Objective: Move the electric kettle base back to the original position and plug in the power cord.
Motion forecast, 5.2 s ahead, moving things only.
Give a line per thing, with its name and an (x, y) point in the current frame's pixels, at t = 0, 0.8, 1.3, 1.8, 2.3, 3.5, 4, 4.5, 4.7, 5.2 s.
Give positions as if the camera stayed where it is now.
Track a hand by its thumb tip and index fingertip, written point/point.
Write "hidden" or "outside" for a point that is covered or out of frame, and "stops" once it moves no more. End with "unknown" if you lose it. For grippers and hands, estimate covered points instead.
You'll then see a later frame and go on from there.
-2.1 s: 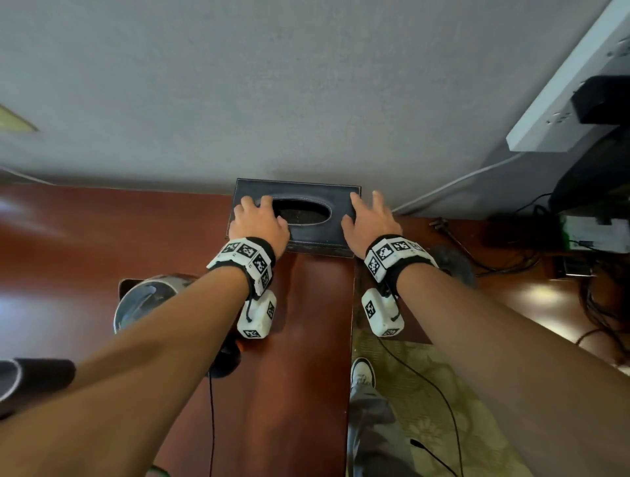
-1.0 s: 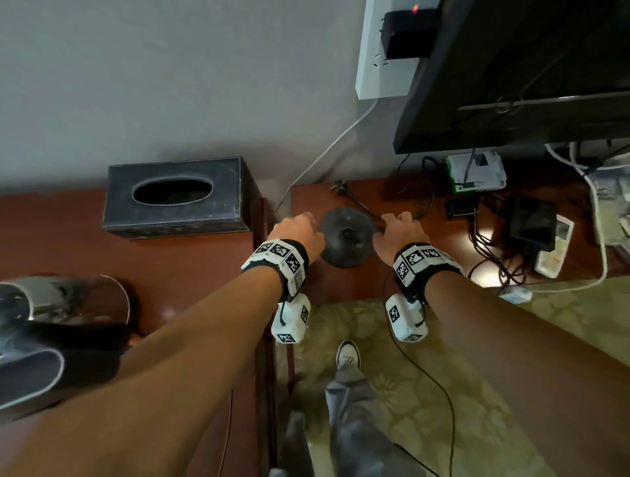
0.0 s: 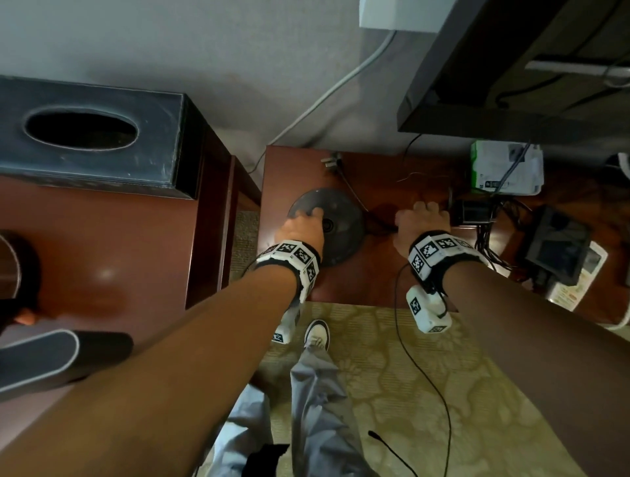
round black kettle base: (327, 226) (299, 232) (98, 348) hidden hidden hidden hidden outside outside outside
black power cord with plug: (333, 162) (337, 172) (267, 249) outside outside outside outside outside outside outside
left hand: (312, 245)/(315, 216) (301, 219)/(287, 200) (129, 279)/(112, 238) unknown
right hand: (401, 238)/(401, 224) (383, 221)/(390, 219) (293, 276)/(306, 262) unknown

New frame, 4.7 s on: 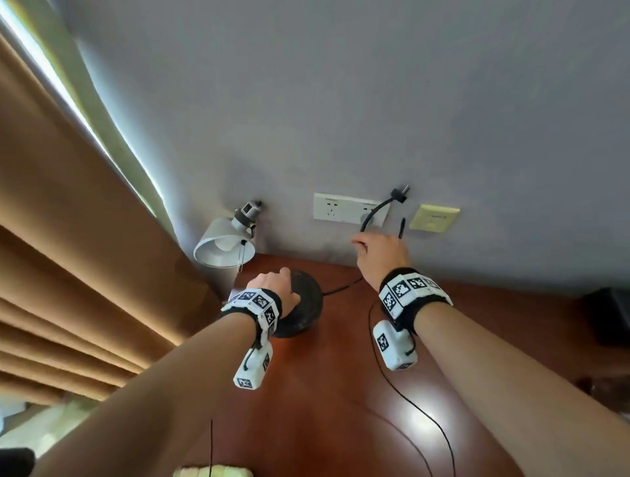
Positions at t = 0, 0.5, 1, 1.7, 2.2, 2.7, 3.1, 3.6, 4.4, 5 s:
round black kettle base: (295, 303) (295, 289) (289, 272) stops
black power cord with plug: (399, 195) (330, 200) (321, 219) (339, 220) (332, 221) (330, 220) (329, 220) (329, 219) stops
left hand: (295, 291)/(282, 279) (298, 293)/(291, 278) (318, 249)/(311, 266) (328, 254)/(325, 259) (303, 254)/(307, 255) (296, 253)/(301, 256) (293, 260)/(299, 264) (290, 268)/(295, 273) (281, 269)/(286, 275) (285, 266)/(289, 273)
right hand: (358, 243)/(350, 240) (336, 272)/(335, 264) (342, 279)/(340, 272) (338, 220)/(334, 225) (324, 221)/(336, 223) (320, 218)/(336, 219) (317, 216)/(334, 220) (319, 215)/(336, 219) (317, 218)/(337, 223) (319, 216)/(339, 224)

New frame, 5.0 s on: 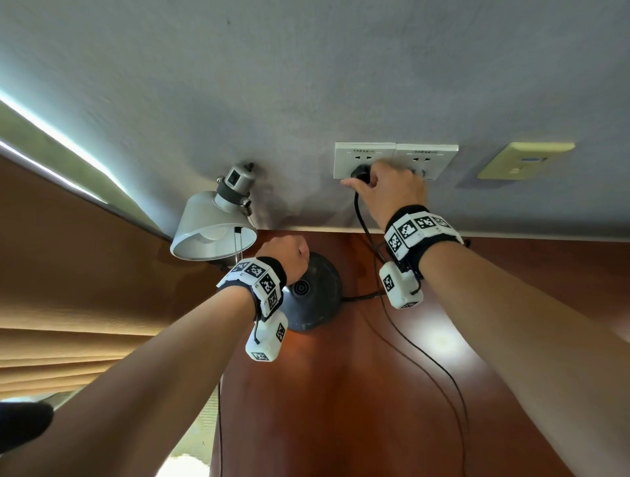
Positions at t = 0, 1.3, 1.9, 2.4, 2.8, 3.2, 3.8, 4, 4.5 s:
steel electric kettle with black lid: outside outside outside outside outside outside outside outside (606, 401)
left hand: (302, 252)/(308, 259) (350, 242)/(342, 246) outside outside outside outside outside outside outside
right hand: (344, 177)/(373, 186) (437, 250)/(438, 249) outside outside outside outside outside outside outside

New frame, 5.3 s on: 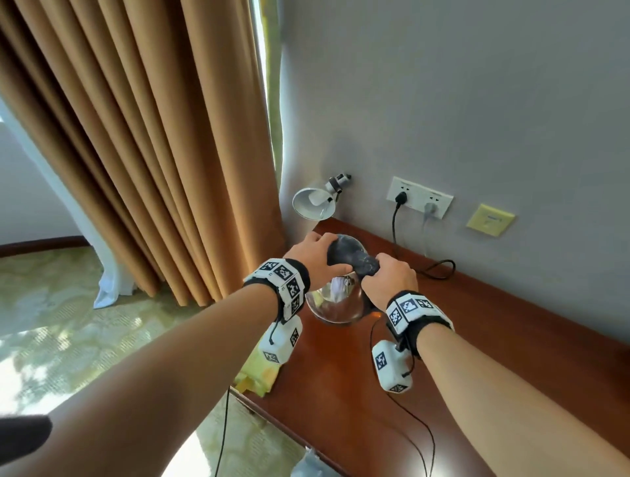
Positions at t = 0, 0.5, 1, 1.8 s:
steel electric kettle with black lid: (341, 281) (345, 240) (353, 233) (352, 239)
left hand: (352, 265)/(337, 235) (335, 225)/(340, 206) (343, 209)/(355, 195) (353, 210)/(353, 204)
right hand: (372, 277)/(377, 278) (368, 237)/(370, 236) (371, 230)/(374, 227) (367, 239)/(372, 236)

